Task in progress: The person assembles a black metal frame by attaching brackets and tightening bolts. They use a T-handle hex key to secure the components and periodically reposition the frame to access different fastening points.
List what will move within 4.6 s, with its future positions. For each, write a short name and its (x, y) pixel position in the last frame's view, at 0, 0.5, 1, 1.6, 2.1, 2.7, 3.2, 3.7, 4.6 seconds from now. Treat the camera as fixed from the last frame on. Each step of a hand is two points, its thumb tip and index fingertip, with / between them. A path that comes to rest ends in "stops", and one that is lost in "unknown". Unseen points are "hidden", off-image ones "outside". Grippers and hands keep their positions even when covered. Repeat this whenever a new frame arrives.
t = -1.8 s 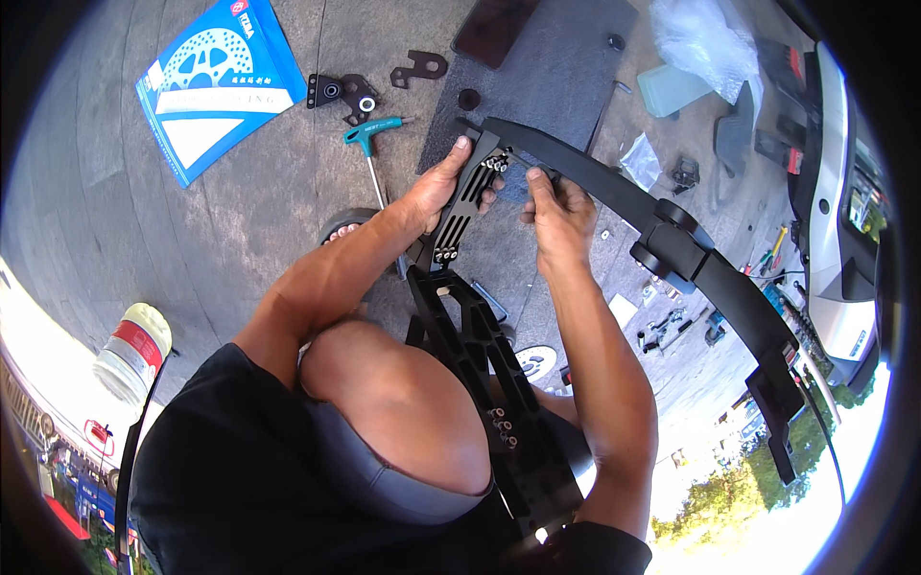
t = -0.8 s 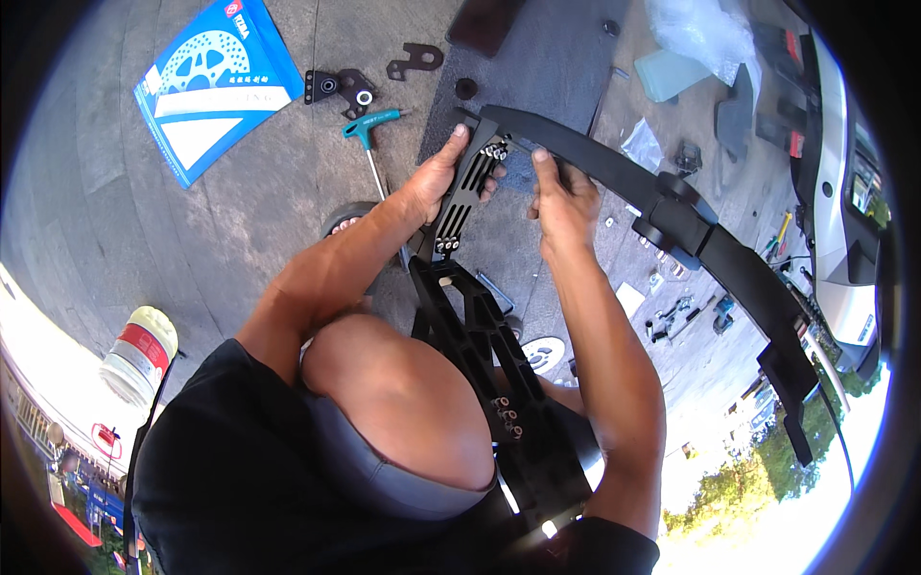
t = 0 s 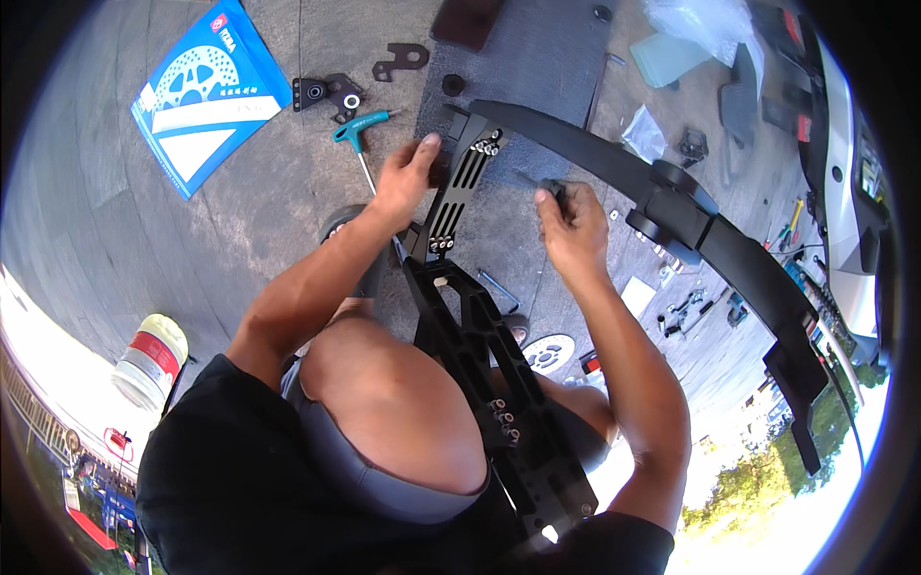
teal T-handle hex key: (357, 145) (353, 143) (465, 196) (541, 255) (632, 255) (601, 226) (596, 219) (596, 216) (613, 225)
black stubby hex bit driver: (553, 191) (548, 205) (514, 197) (524, 223) (419, 179) (339, 159) (321, 161) stops
left hand: (433, 138)/(435, 144) (367, 156)/(343, 162) (433, 207)/(435, 195) (503, 261)/(506, 238) (406, 194)/(423, 167) (322, 175)/(342, 146) (455, 104)/(488, 139) (455, 104)/(491, 148) (457, 105)/(498, 144)
right hand: (539, 191)/(549, 193) (535, 216)/(549, 199) (511, 214)/(518, 196) (549, 268)/(542, 244) (644, 271)/(636, 255) (613, 247)/(612, 224) (603, 239)/(624, 213) (603, 232)/(625, 208) (614, 241)/(630, 217)

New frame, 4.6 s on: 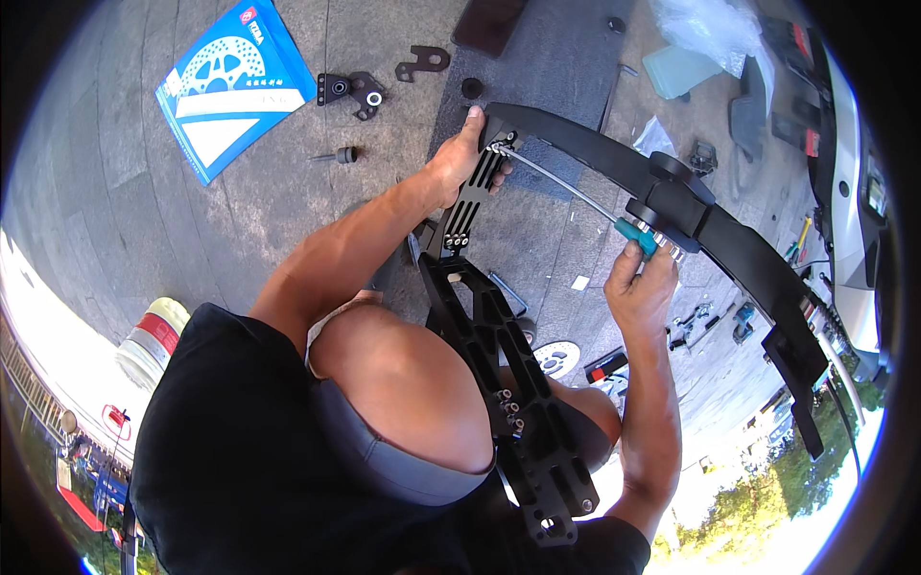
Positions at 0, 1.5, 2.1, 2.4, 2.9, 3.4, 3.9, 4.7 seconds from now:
right hand: (622, 243)/(638, 220) (610, 223)/(630, 222) (625, 234)/(639, 216) (625, 230)/(635, 223) (620, 231)/(630, 218) (614, 221)/(630, 212) (610, 224)/(624, 226) (626, 222)/(638, 218)

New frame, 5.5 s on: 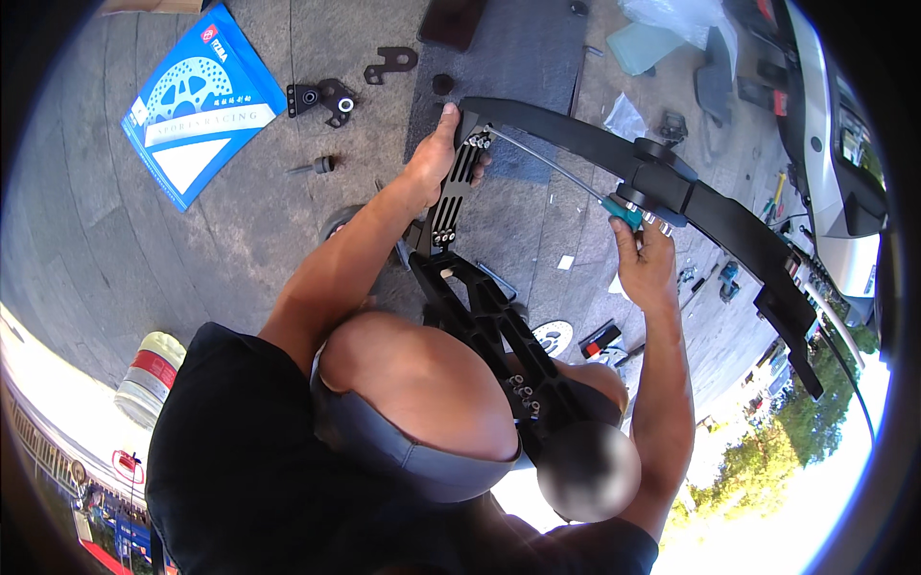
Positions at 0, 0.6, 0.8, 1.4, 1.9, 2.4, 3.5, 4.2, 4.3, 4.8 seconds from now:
teal T-handle hex key: (609, 206) (604, 188) (603, 188) (603, 177) (601, 182) (600, 184) (604, 192) (563, 204) (542, 191) (515, 161)
left hand: (447, 104)/(488, 139) (446, 104)/(487, 139) (445, 103)/(487, 139) (446, 104)/(488, 141) (446, 101)/(488, 140) (447, 103)/(487, 143) (447, 105)/(486, 140) (441, 103)/(486, 138) (442, 104)/(486, 137) (476, 156)/(467, 143)
right hand: (616, 225)/(623, 207) (616, 208)/(625, 189) (615, 209)/(622, 188) (605, 208)/(613, 193) (612, 210)/(619, 195) (604, 205)/(616, 193) (613, 214)/(626, 201) (567, 219)/(567, 195) (548, 203)/(544, 182) (525, 178)/(517, 156)

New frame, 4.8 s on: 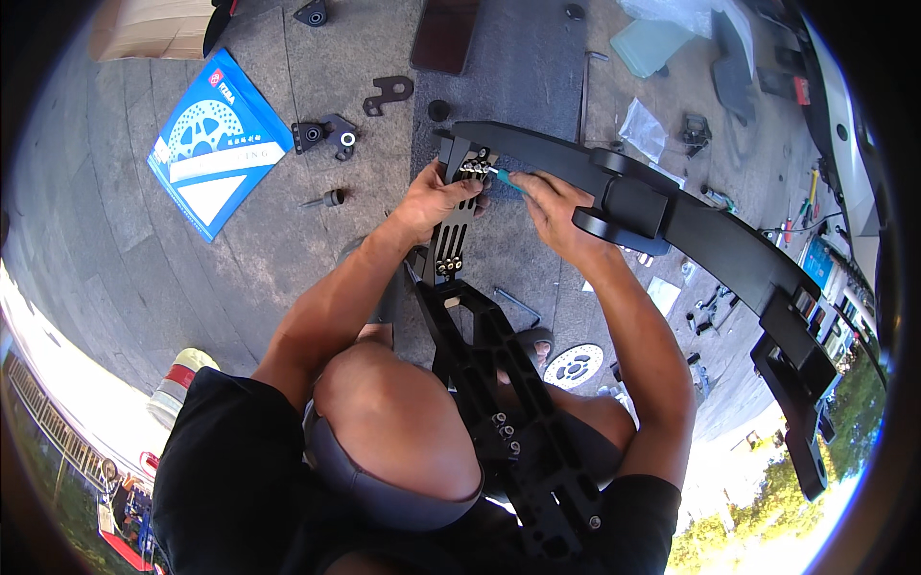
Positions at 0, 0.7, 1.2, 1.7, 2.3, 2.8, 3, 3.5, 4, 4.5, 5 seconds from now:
teal T-handle hex key: (518, 184) (518, 182) (524, 184) (528, 185) (539, 186) (522, 187) (520, 184) (518, 180) (519, 182) (534, 183) (563, 179)
right hand: (531, 201)/(519, 179) (518, 193)/(513, 170) (517, 195)/(535, 183) (513, 184)/(537, 187) (535, 190)/(543, 193) (523, 197)/(522, 175) (520, 192)/(518, 168) (505, 187)/(517, 175) (515, 183)/(529, 176) (517, 174)/(536, 179) (546, 189)/(550, 187)

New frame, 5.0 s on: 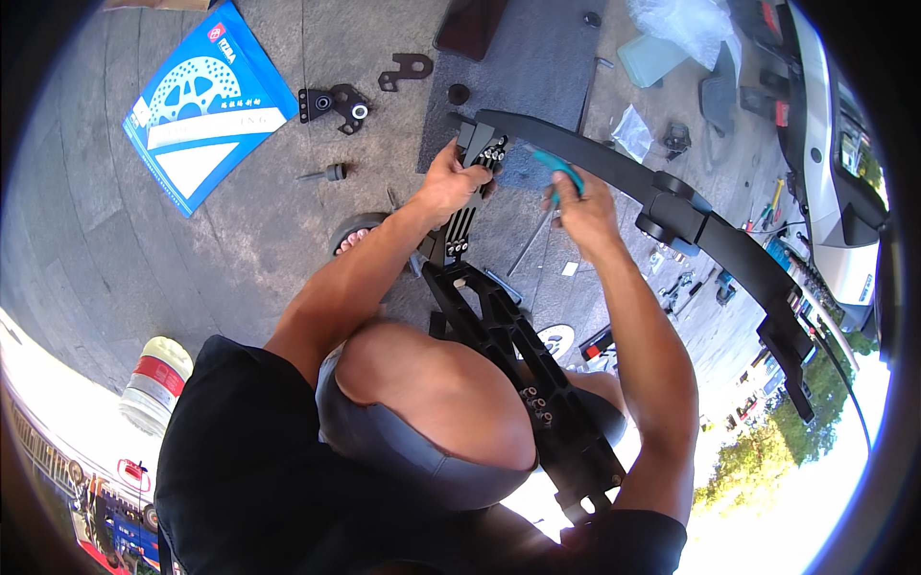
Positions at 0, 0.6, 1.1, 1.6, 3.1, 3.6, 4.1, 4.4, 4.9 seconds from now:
teal T-handle hex key: (566, 172) (523, 171) (516, 172) (514, 174) (527, 175) stops
right hand: (550, 180)/(551, 178) (532, 182)/(529, 158) (531, 184)/(524, 160) (529, 188)/(521, 164) (528, 178)/(543, 158) (529, 174)/(547, 166) stops

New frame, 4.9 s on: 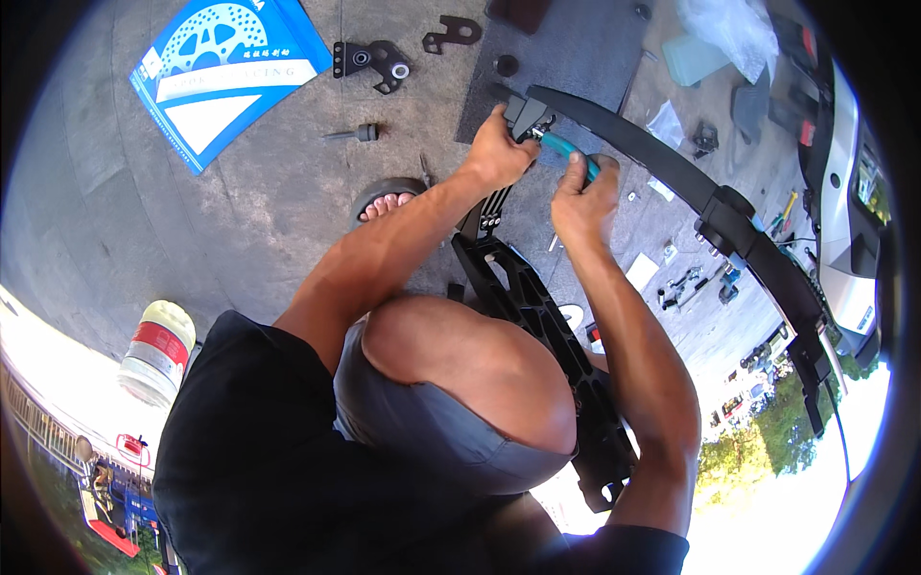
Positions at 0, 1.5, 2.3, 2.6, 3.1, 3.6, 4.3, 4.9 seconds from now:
right hand: (571, 158)/(589, 157) (566, 147)/(565, 152) (583, 134)/(564, 164) (577, 137)/(563, 160) (584, 148)/(577, 149) (575, 144)/(577, 147) (574, 138)/(570, 143) (576, 137)/(563, 155)

